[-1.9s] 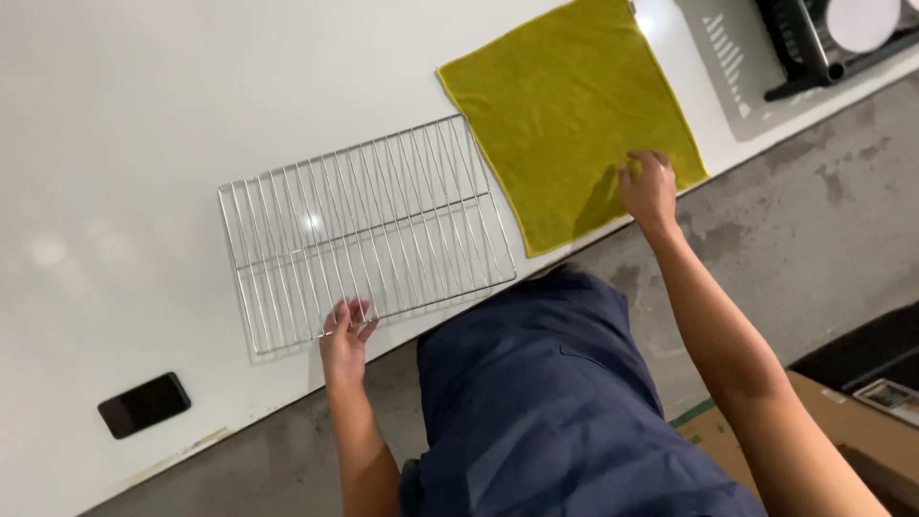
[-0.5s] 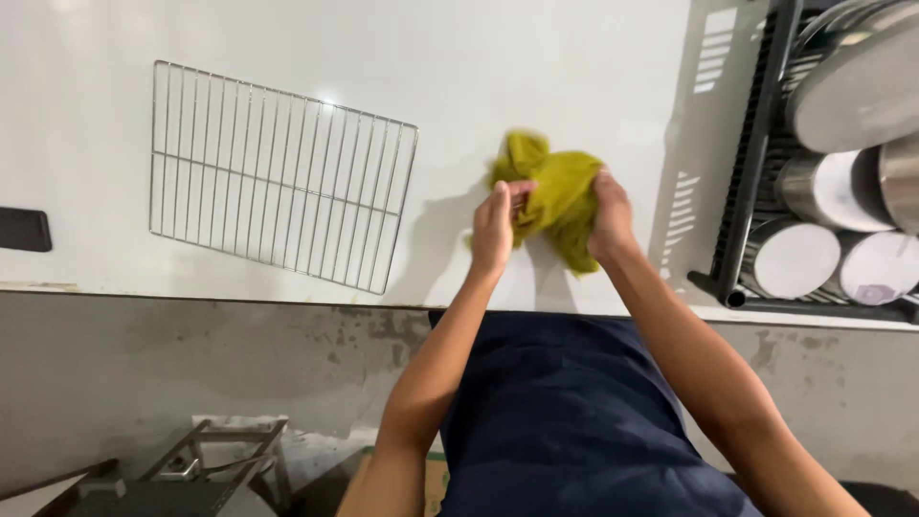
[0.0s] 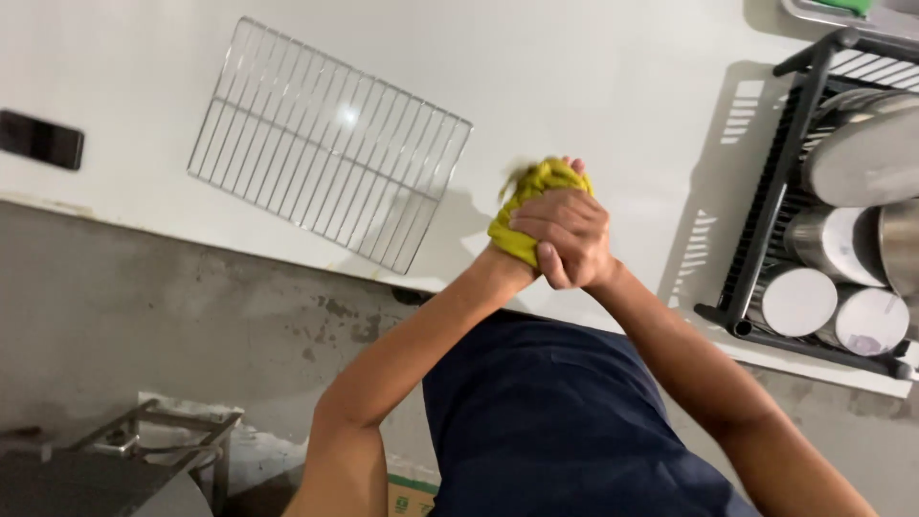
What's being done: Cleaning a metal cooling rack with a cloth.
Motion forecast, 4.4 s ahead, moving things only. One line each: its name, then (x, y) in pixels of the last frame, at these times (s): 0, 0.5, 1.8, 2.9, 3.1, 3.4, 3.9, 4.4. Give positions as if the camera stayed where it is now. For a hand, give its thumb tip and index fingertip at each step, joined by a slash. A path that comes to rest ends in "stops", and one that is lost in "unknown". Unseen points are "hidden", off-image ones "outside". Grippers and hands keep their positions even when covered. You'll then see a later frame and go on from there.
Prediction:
yellow-green cloth: (534, 201) (282, 264) outside outside outside outside outside outside
left hand: (576, 213)/(576, 179) (285, 275)/(309, 269) outside outside outside outside outside outside
right hand: (539, 239)/(519, 222) (231, 339)/(252, 317) outside outside outside outside outside outside

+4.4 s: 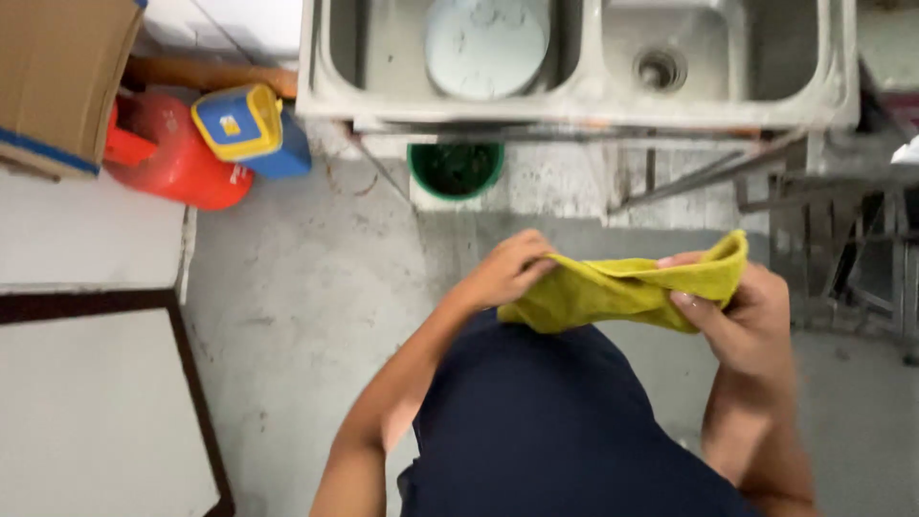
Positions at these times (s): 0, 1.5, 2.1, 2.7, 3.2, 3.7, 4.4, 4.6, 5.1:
yellow-green cloth: (620, 290) outside (425, 6) (443, 35) (442, 8) (431, 6) outside outside outside
left hand: (553, 278)/(564, 264) outside outside (391, 20)/outside (391, 42)/(391, 42) (388, 50)/(384, 53) (371, 5)/outside (383, 5)/outside (395, 6)/outside
right hand: (676, 298)/(667, 276) (432, 64)/outside (405, 18)/(401, 21) (405, 42)/(414, 45) (403, 40)/(408, 42) (392, 28)/(390, 26) outside outside outside

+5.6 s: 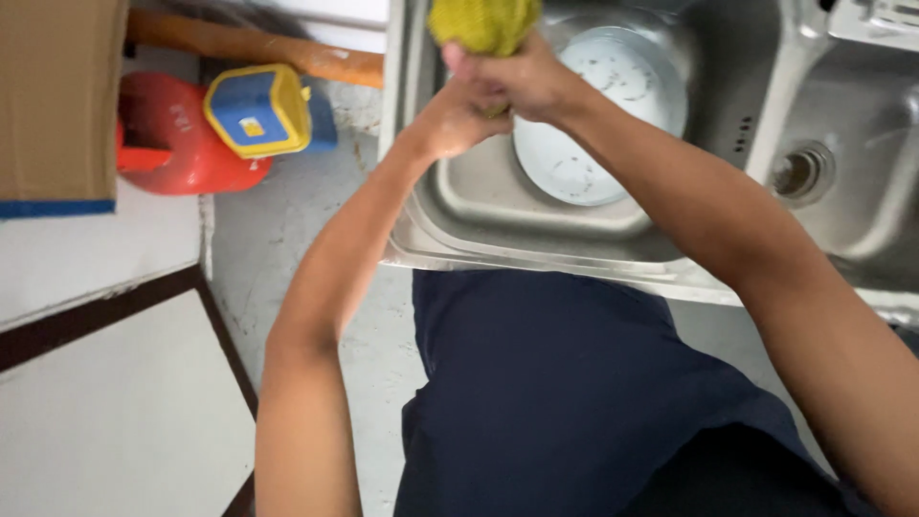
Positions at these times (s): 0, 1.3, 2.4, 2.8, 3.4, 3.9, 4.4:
yellow-green cloth: (484, 23) (581, 18) (549, 3) (565, 102) (756, 240) (749, 293) (714, 454)
left hand: (507, 125)/(511, 104) (543, 94)/(485, 24) (539, 71)/(527, 53) (538, 146)/(524, 114) (616, 135)/(609, 86) (647, 244)/(666, 167) (696, 475)/(722, 448)
right hand: (458, 44)/(466, 44) (548, 4)/(528, 14) (486, 1)/(502, 32) (540, 112)/(548, 116) (726, 234)/(726, 230) (768, 294)/(751, 266) outside/(712, 506)

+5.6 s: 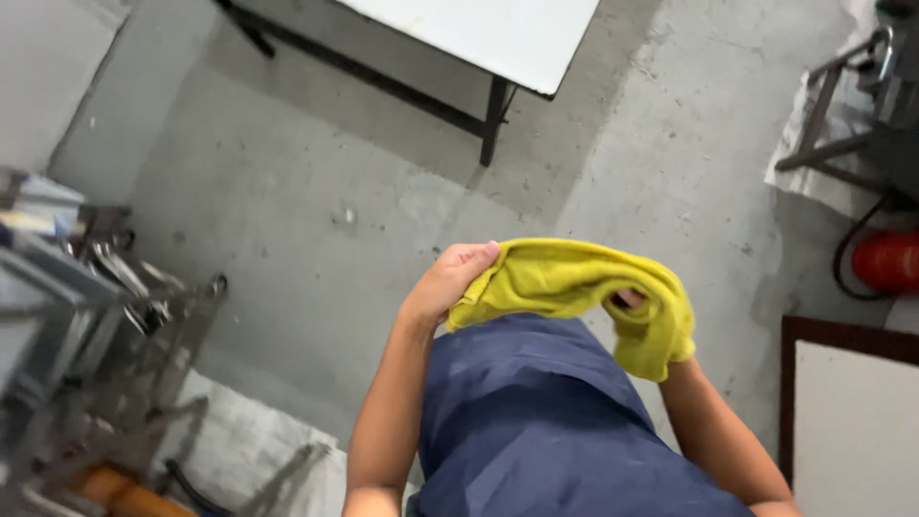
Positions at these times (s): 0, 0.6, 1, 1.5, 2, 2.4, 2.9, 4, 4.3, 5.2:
yellow-green cloth: (589, 284) (757, 380) (757, 303) (869, 173) outside outside outside hidden hidden hidden
left hand: (495, 247)/(516, 264) (681, 293)/(671, 295) (728, 297)/(731, 288) (853, 127)/(861, 150) outside outside outside outside unknown
right hand: (628, 286)/(623, 273) (820, 406)/(803, 366) (779, 308)/(795, 295) (890, 143)/outside outside outside outside unknown

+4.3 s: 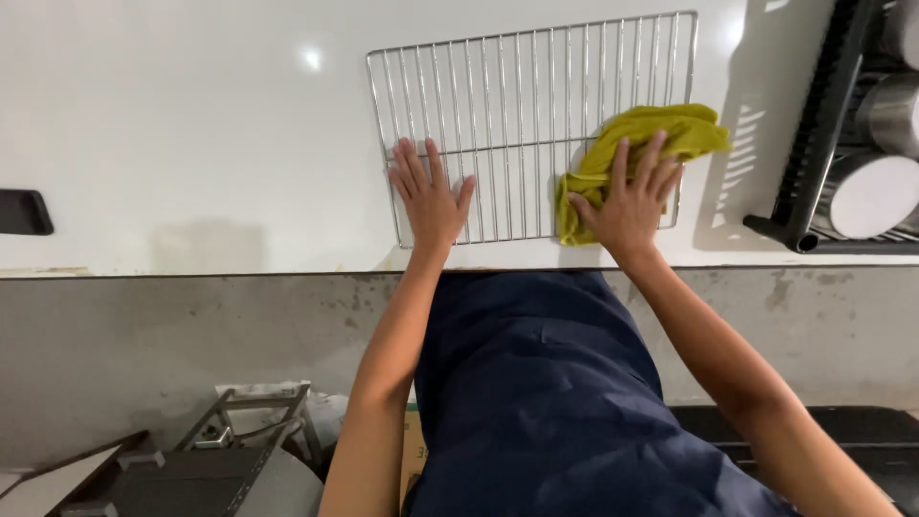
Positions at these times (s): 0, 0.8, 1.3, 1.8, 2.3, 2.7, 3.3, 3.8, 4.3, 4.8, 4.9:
yellow-green cloth: (632, 158) (642, 99) (643, 155) (606, 68) (652, 130) (657, 165) (662, 207) (593, 158) (589, 138) (575, 111) (573, 107)
metal wire cooling rack: (534, 139) (526, 160) (520, 154) (509, 166) (513, 160) (506, 161) (523, 143) (533, 140) (548, 137) (558, 136) (557, 135)
right hand: (578, 188)/(627, 136) (587, 127)/(635, 85) (589, 172)/(639, 128) (614, 60)/(646, 23) (623, 130)/(660, 80) unknown

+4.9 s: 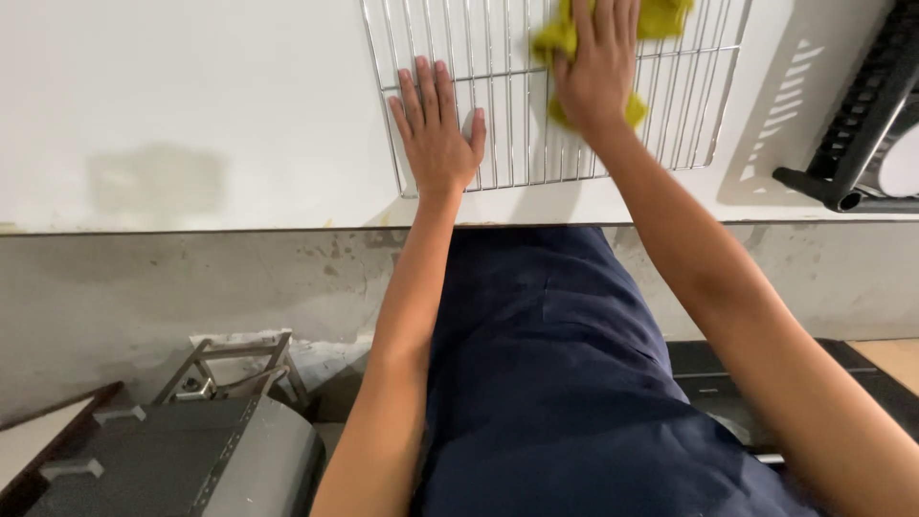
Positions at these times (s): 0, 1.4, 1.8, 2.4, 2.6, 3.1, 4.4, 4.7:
yellow-green cloth: (603, 36) (565, 117) (547, 38) (548, 188) (529, 153) (525, 12) (500, 50) outside
metal wire cooling rack: (560, 68) (574, 83) (573, 88) (568, 100) (569, 99) (567, 89) (564, 81) (563, 68)
left hand: (477, 108)/(437, 63) (471, 109)/(417, 47) (473, 107)/(422, 44) (467, 108)/(418, 46) (447, 101)/(423, 49) (442, 98)/(425, 47) (433, 194)/(402, 115) (433, 192)/(402, 114)
right hand: (559, 48)/outside (523, 162)/(536, 101) outside/(548, 2) (542, 233)/(546, 185) (498, 193)/(514, 141) outside (444, 81)/(450, 20) outside

